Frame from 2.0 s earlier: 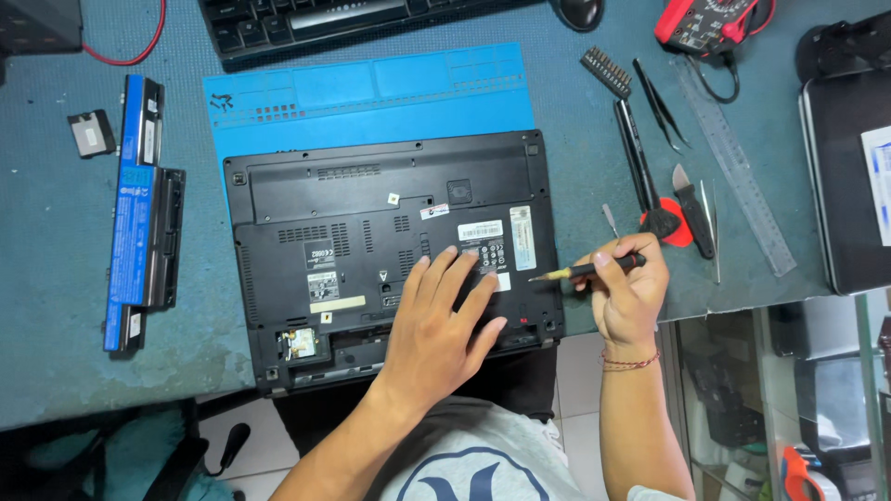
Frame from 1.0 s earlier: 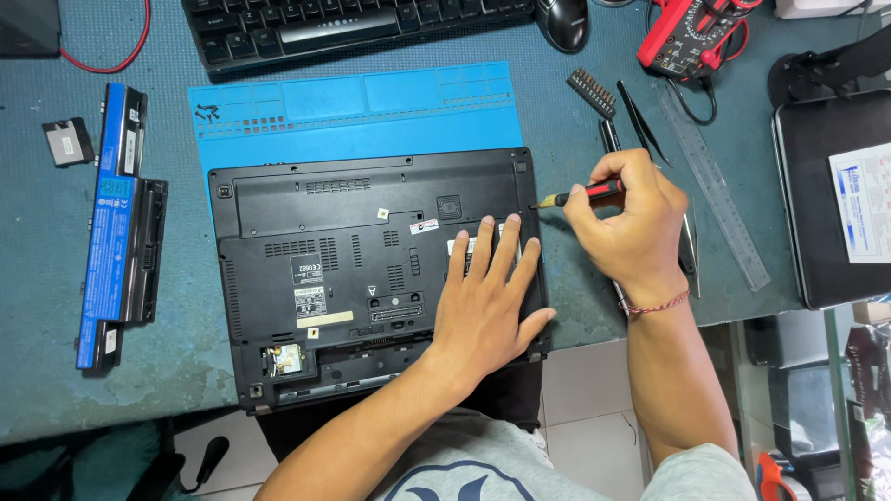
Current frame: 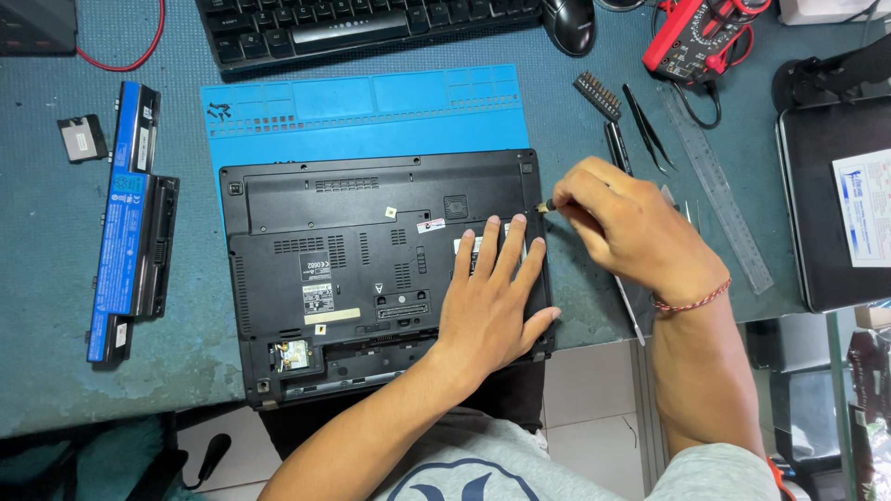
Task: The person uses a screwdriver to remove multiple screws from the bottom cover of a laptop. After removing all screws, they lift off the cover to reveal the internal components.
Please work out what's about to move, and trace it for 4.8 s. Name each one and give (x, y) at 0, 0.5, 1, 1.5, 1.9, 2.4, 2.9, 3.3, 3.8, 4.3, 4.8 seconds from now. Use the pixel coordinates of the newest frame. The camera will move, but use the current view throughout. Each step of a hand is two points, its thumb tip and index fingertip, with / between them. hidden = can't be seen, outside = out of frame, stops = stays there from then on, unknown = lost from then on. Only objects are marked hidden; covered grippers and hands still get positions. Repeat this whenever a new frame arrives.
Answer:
right hand: (567, 209)/(565, 208) (561, 198)/(571, 200) (564, 198)/(561, 187) (562, 201)/(560, 189) (557, 182)/(566, 177) (553, 190)/(557, 185) (562, 190)/(568, 185) (561, 180)/(576, 176) (567, 191)/(578, 194) stops

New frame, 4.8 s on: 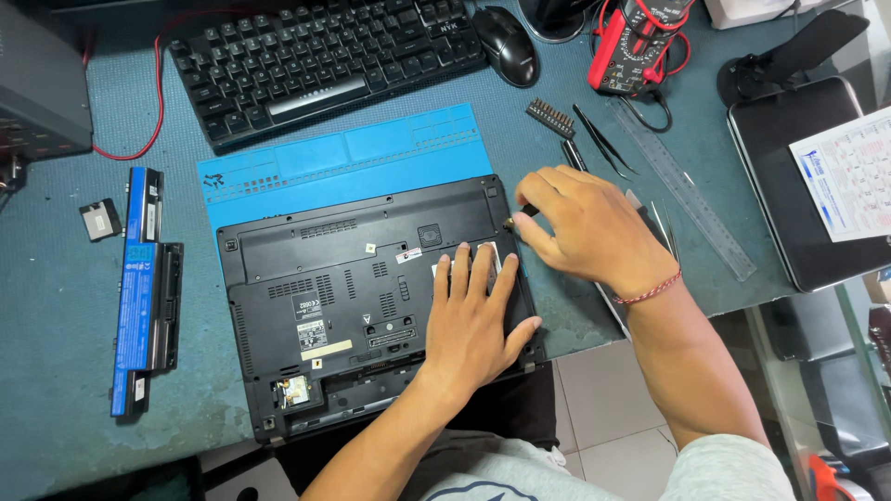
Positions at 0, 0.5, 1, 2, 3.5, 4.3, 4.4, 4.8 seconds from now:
black and red precision screwdriver: (523, 213) (530, 213) (532, 209) (543, 203) (545, 205) (502, 221) (511, 219) (510, 218)
left hand: (538, 320)/(512, 259) (537, 321)/(511, 260) (536, 321)/(510, 260) (537, 320)/(510, 259) (531, 315)/(503, 255) (335, 227)/(337, 223) (250, 200)/(251, 193) (213, 171)/(214, 163)
right hand: (516, 212)/(533, 210) (522, 207)/(533, 207) (521, 200)/(537, 197) (531, 192)/(544, 180) (541, 200)/(549, 185) (516, 208)/(530, 206) (525, 208)/(539, 206) (523, 204)/(539, 204)

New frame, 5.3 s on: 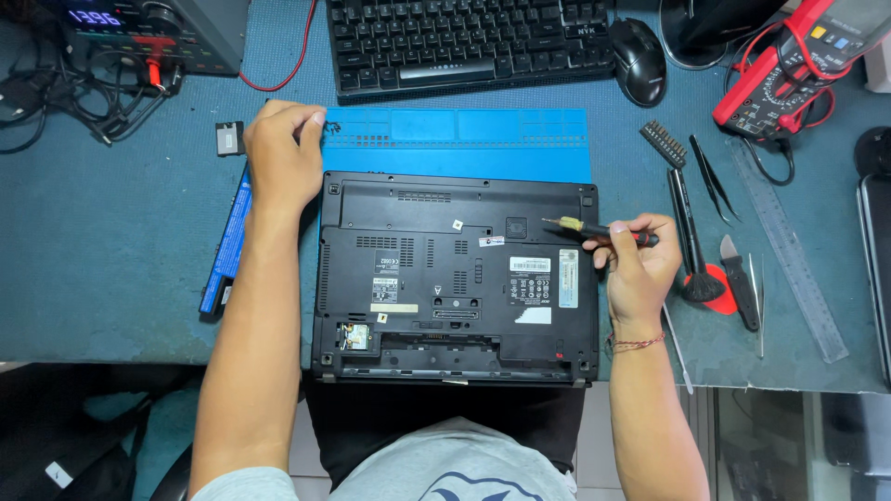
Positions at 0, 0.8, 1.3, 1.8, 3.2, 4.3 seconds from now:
black and red precision screwdriver: (599, 230) (599, 231) (599, 231) (606, 234) (638, 179) (624, 171)
left hand: (318, 115)/(325, 109) (347, 119)/(349, 124) (330, 114)/(341, 113) (482, 294)/(472, 268) (609, 323)/(604, 267) (611, 323)/(600, 266)
right hand: (617, 223)/(634, 226) (616, 222)/(632, 229) (616, 223)/(631, 229) (624, 224)/(642, 226) (635, 176)/(654, 177) (618, 167)/(632, 170)

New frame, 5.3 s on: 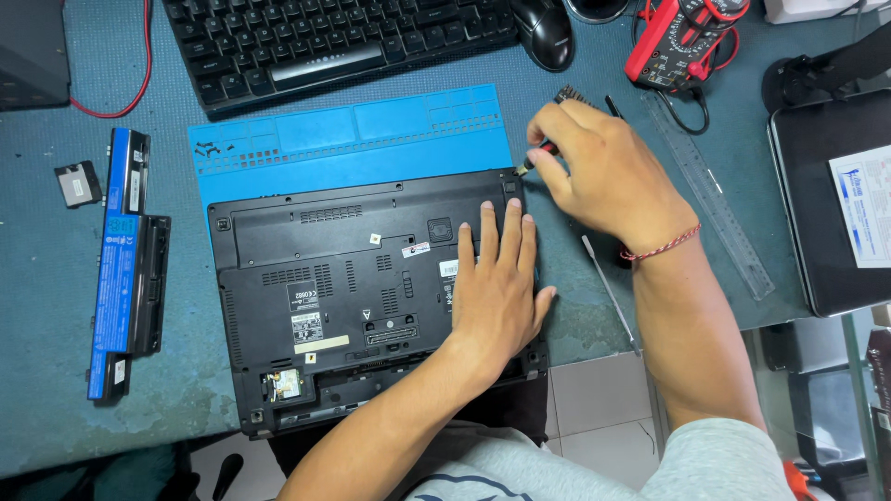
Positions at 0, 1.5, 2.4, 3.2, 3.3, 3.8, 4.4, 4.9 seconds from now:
left hand: (553, 289)/(529, 216) (553, 307)/(536, 254) (545, 314)/(540, 268) stops
right hand: (539, 157)/(539, 144) (543, 163)/(549, 143) (539, 142)/(557, 133) (534, 138)/(552, 131) (544, 149)/(546, 141) (562, 163)/(546, 138) (552, 151)/(541, 146) (552, 154)/(552, 143)

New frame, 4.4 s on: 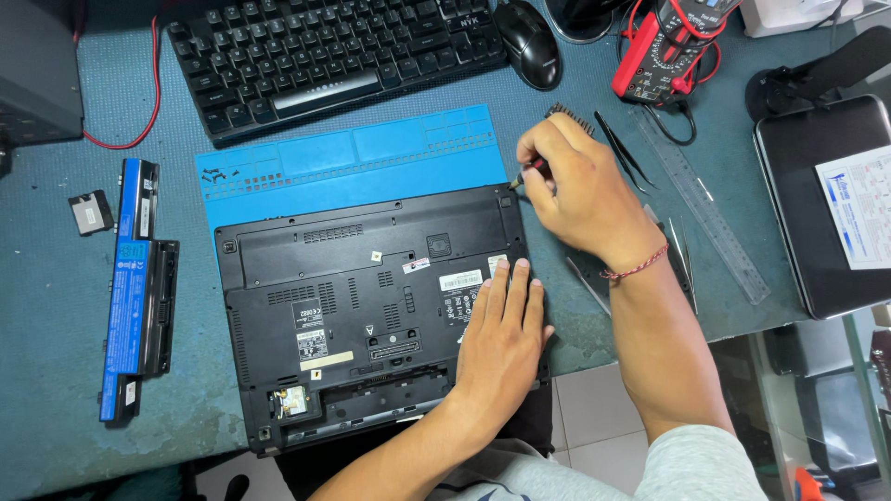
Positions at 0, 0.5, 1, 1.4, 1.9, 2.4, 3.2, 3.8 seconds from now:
black and red precision screwdriver: (530, 170) (534, 168) (537, 171) (544, 166) (540, 169) (585, 200) (495, 276) (504, 267)
left hand: (547, 323)/(536, 281) (547, 324)/(536, 281) (547, 324)/(538, 282) (549, 324)/(539, 282) (548, 325)/(538, 283) (536, 322)/(528, 277) (309, 261)/(319, 265) (233, 174)/(230, 165)
right hand: (541, 168)/(530, 164) (541, 171)/(540, 161) (542, 179)/(542, 162) (528, 165)/(548, 155) (536, 163)/(550, 162) (602, 176)/(613, 180) (510, 256)/(519, 258) (521, 250)/(531, 254)

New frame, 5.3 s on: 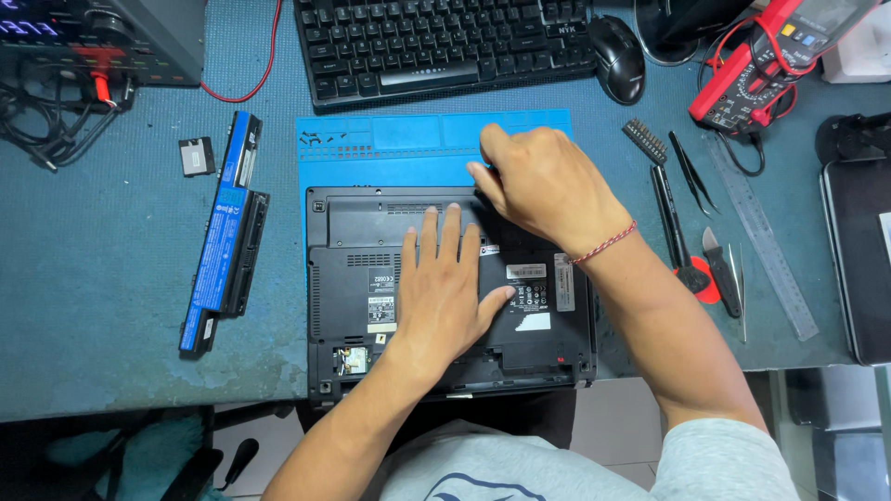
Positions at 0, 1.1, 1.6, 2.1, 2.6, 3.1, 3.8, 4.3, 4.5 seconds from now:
left hand: (508, 291)/(471, 229) (539, 314)/(503, 253) stops
right hand: (480, 165)/(502, 164) (496, 183)/(485, 167) (498, 189)/(481, 171) (480, 181)/(480, 164) (484, 162)/(490, 149) (483, 160)/(492, 151) (497, 193)/(484, 176) (486, 173)/(492, 158) (496, 175)/(493, 162)

